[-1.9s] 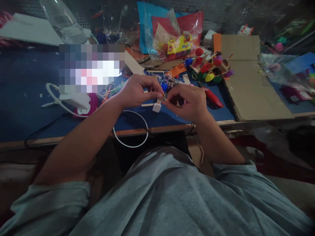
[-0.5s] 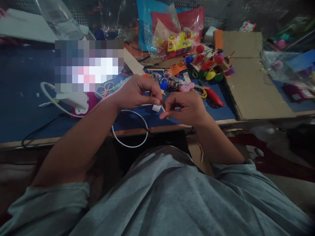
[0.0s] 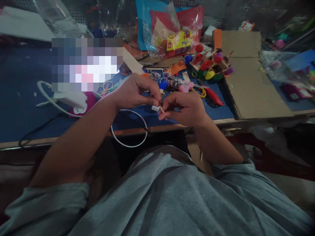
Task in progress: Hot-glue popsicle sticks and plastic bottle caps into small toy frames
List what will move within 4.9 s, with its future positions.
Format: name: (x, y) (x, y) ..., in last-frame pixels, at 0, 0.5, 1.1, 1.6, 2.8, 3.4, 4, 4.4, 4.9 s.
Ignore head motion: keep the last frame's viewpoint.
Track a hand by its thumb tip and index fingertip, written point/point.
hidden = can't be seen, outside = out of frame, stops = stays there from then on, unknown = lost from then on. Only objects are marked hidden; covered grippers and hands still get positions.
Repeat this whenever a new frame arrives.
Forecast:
thin wooden stick: (162, 109) (162, 109) (162, 108) (162, 108) (162, 100) (159, 106) (159, 69) (153, 63) (153, 64)
pink hot glue gun: (183, 86) (183, 86) (183, 86) (183, 86) (183, 86) (183, 86) (183, 86) (187, 87) (198, 71)
left hand: (160, 109)/(158, 104) (160, 111)/(158, 104) (158, 112)/(159, 103) (159, 111)/(159, 103) (159, 112)/(156, 101) (154, 122)/(154, 105) (163, 82)/(153, 71) (159, 71)/(147, 61) (154, 72)/(151, 75)
right hand: (157, 126)/(162, 113) (159, 128)/(163, 111) (159, 127)/(164, 111) (157, 123)/(164, 113) (166, 99)/(161, 99) (166, 103)/(158, 102) (193, 88)/(195, 86) (184, 96)/(193, 85) (194, 87)/(203, 81)

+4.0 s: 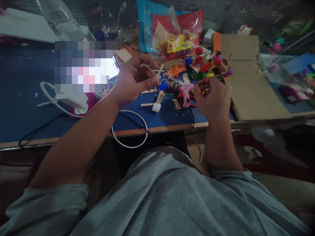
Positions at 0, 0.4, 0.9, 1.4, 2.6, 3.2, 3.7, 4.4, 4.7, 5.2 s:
thin wooden stick: (160, 71) (154, 64) (154, 66) (147, 75) (140, 75) (147, 71) (147, 71) (136, 55) (145, 69) (138, 57)
pink hot glue gun: (185, 90) (187, 89) (196, 73) (181, 70) (185, 70) (178, 67) (177, 68) (178, 68) (176, 71) (180, 69)
left hand: (164, 83)/(154, 72) (160, 73)/(148, 62) (154, 73)/(152, 76) (161, 80)/(153, 75) (147, 81)/(140, 77) (156, 78)/(149, 76) (153, 77)/(148, 76) (149, 69)/(142, 65) (147, 75)/(147, 68) (148, 69)/(143, 68)
right hand: (193, 89)/(195, 88) (184, 97)/(193, 87) (194, 89)/(203, 82) (181, 87)/(190, 79) (187, 82)/(191, 75) (179, 81)/(181, 72) (178, 82)/(179, 75) (179, 84)/(182, 78) (177, 84)/(181, 79) (182, 81)/(185, 77)

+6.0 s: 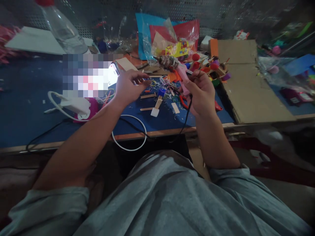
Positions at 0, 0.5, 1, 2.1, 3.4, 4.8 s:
thin wooden stick: (147, 81) (148, 76) (137, 73) (141, 73) (137, 75) (142, 77)
pink hot glue gun: (181, 71) (170, 67) (205, 47) (182, 62) (191, 67) (196, 55)
left hand: (150, 83)/(148, 79) (152, 79)/(146, 80) (139, 73)/(137, 75) (140, 76)/(145, 75) (142, 83)/(143, 72) (145, 79)/(142, 80)
right hand: (185, 79)/(188, 76) (173, 74)/(177, 71) (196, 69)/(206, 61) (181, 78)/(190, 71) (184, 82)/(202, 75) (186, 75)/(205, 65)

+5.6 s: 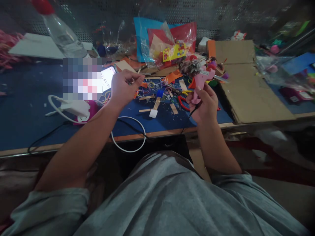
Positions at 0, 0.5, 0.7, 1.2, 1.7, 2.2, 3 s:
thin wooden stick: (141, 77) (139, 75) (139, 74) (137, 70) (154, 83) (158, 90) (152, 86)
pink hot glue gun: (200, 76) (195, 87) (194, 90) (196, 92) (192, 94) (198, 100) (194, 102)
left hand: (145, 76)/(142, 78) (142, 76)/(139, 82) (142, 73)/(135, 86) (139, 74)/(141, 74) (152, 85)/(149, 81) (154, 90)/(154, 89) (149, 90)/(152, 88)
right hand: (194, 87)/(198, 87) (190, 96)/(193, 96) (187, 98)/(192, 97) (188, 109)/(195, 97) (190, 114)/(188, 103) (191, 118)/(189, 105) (187, 107)/(184, 109)

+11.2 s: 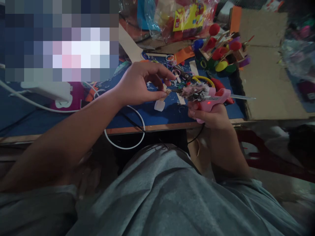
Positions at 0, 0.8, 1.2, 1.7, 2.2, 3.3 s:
thin wooden stick: (166, 90) (166, 89) (166, 89) (167, 89) (166, 89) (172, 81)
pink hot glue gun: (209, 99) (209, 100) (209, 99) (208, 99) (211, 96) (219, 75)
left hand: (169, 100)/(174, 82) (169, 100)/(174, 81) (167, 99)/(174, 80) (168, 98)/(173, 80) (167, 99)/(172, 77) (163, 86)/(159, 73)
right hand: (184, 113)/(194, 111) (184, 113)/(193, 109) (185, 114)/(192, 110) (184, 114)/(193, 110) (188, 110)/(196, 105) (186, 73)/(191, 83)

